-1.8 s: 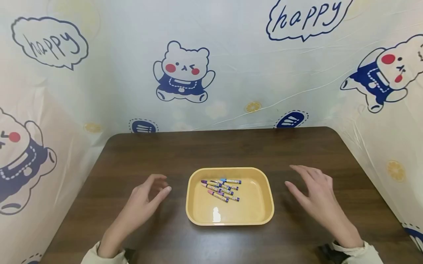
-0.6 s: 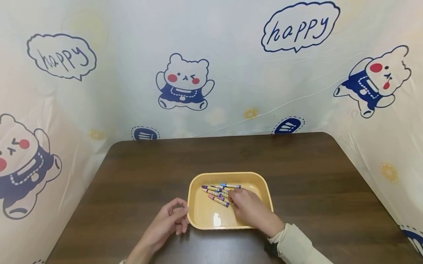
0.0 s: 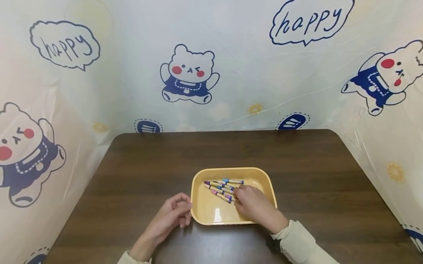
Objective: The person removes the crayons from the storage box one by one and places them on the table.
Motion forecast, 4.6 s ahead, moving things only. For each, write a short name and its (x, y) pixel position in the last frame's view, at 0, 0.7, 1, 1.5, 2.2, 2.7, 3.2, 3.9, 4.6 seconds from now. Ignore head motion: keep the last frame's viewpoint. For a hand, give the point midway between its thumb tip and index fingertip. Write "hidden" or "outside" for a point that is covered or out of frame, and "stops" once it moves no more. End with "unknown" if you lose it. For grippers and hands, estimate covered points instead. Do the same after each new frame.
light purple crayon: (229, 196) (240, 191) (243, 190) (251, 185) (273, 177) (291, 177) (291, 186) (293, 190) (294, 193)
right hand: (233, 202) (239, 196) (240, 195) (246, 187) (269, 182) (286, 181) (286, 189) (288, 193) (290, 184)

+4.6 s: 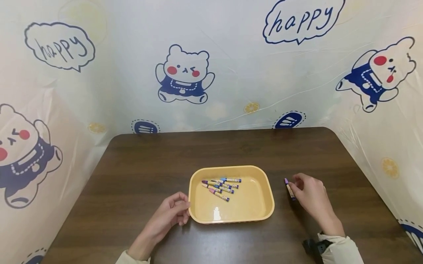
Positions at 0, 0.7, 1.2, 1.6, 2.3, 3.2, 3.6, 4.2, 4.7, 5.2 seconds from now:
pink crayon: (219, 195) (219, 195) (219, 195) (219, 195) (219, 195) (216, 194) (214, 196) (212, 197) (217, 189) (219, 181)
right hand: (286, 182) (279, 176) (258, 168) (243, 169) (217, 180) (218, 199) (215, 199) (211, 200) (213, 190) (216, 182)

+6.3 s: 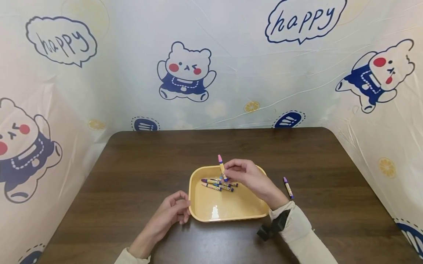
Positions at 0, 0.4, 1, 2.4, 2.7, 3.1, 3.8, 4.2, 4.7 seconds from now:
pink crayon: (223, 168) (236, 170) (270, 173) (294, 185) (293, 185) (293, 187) (292, 186) (292, 186) (290, 190)
right hand: (217, 172) (230, 174) (265, 176) (291, 189) (289, 188) (288, 189) (286, 189) (285, 189) (284, 185)

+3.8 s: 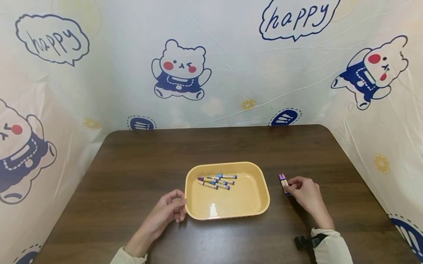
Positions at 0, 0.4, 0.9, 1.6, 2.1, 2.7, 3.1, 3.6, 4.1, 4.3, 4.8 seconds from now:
dark purple crayon: (208, 180) (208, 180) (208, 180) (208, 180) (208, 180) (208, 180) (208, 180) (211, 184) (213, 189) stops
right hand: (282, 187) (281, 187) (279, 182) (262, 172) (240, 170) (209, 181) (204, 186) (208, 186) (216, 193) stops

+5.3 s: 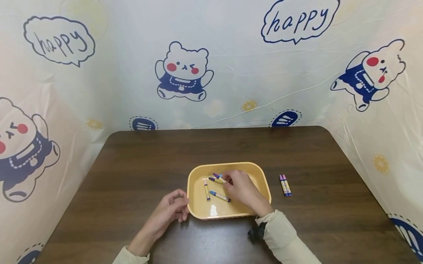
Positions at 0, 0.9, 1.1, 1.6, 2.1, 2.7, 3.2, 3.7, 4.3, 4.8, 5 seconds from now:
dark purple crayon: (221, 180) (225, 173) (226, 172) (235, 168) (263, 171) (292, 175) (292, 183) (290, 185) (288, 183) (285, 183) (284, 183)
right hand: (218, 183) (219, 174) (219, 173) (228, 169) (256, 171) (284, 176) (286, 182) (285, 184) (281, 187) (277, 186) (277, 186)

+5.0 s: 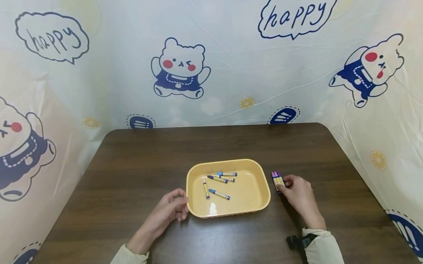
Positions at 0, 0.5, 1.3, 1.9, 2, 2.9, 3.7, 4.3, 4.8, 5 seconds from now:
right hand: (275, 184) (278, 183) (269, 177) (250, 173) (244, 174) (217, 188) (218, 195) stops

